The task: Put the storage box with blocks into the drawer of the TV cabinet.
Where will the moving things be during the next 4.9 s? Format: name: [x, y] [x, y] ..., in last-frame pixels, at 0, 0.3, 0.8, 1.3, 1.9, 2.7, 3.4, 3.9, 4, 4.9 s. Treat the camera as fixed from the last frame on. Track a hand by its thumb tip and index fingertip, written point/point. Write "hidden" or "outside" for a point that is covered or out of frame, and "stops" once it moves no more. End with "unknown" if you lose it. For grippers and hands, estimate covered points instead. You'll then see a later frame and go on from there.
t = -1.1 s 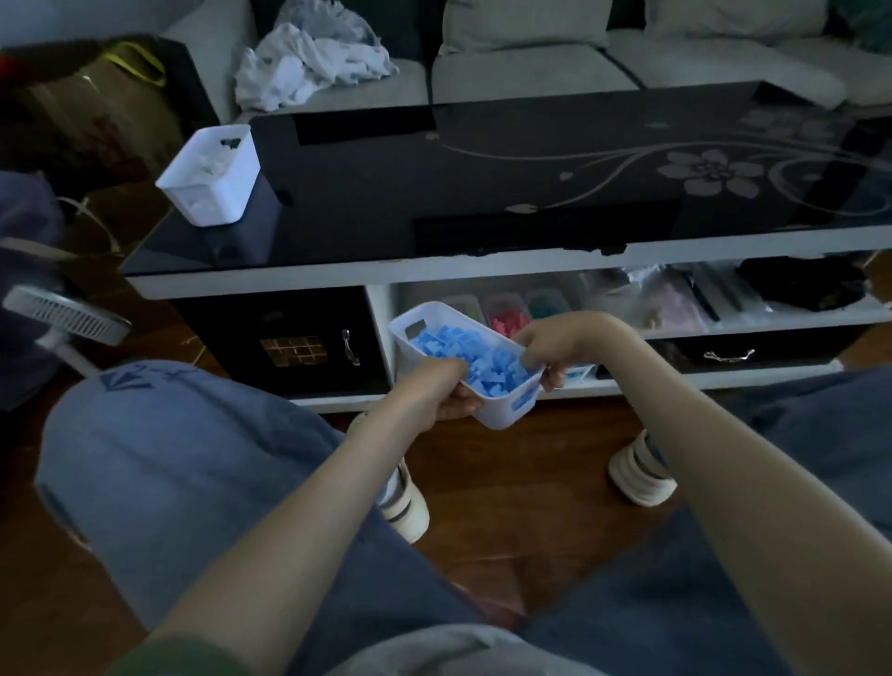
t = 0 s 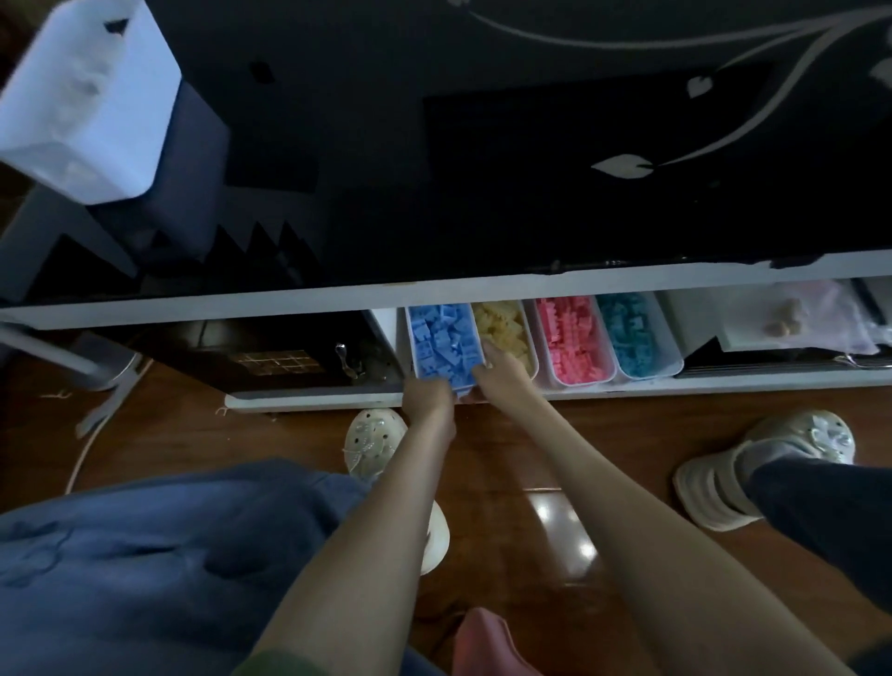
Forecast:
white box of blue blocks: [445, 346] [440, 349] [437, 348] [450, 349] [467, 348] [430, 396] stops
white box of white blocks: [86, 100] [86, 100] [86, 100] [86, 100] [86, 100] [86, 100] [106, 93] [343, 201] [396, 206] [552, 362]
white box of yellow blocks: [505, 336] [495, 337] [504, 341] [521, 355] stops
left hand: [437, 385]/[432, 372] [431, 389]/[430, 381] [420, 390]/[423, 386] [435, 378]/[440, 367] [446, 370]/[451, 365] [475, 310]/[475, 314] [19, 218]/outside [244, 282]/[214, 142] [278, 318]/[296, 245] [534, 478]/[554, 458]
right hand: [481, 368]/[473, 340] [476, 371]/[467, 362] [509, 344]/[505, 338] [554, 372]/[559, 362] [568, 372]/[563, 380] [489, 309]/[464, 312] [69, 186]/[56, 126] [409, 125]/[446, 198] [501, 135]/[521, 212] [617, 448]/[590, 398]

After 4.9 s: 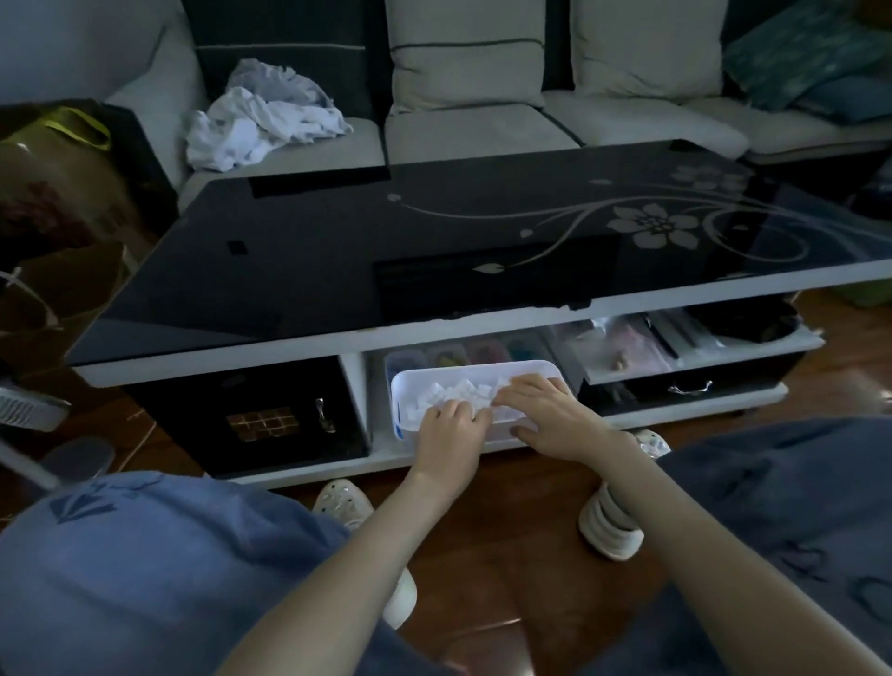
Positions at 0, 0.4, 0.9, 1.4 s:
white box of white blocks: [474, 399] [462, 412] [469, 409] [473, 405]
left hand: [463, 459]/[473, 438] [457, 423]/[468, 412] [464, 400]/[472, 385] [475, 388]/[475, 373]
right hand: [511, 425]/[491, 397] [527, 413]/[498, 399] [530, 389]/[498, 377] [515, 386]/[499, 367]

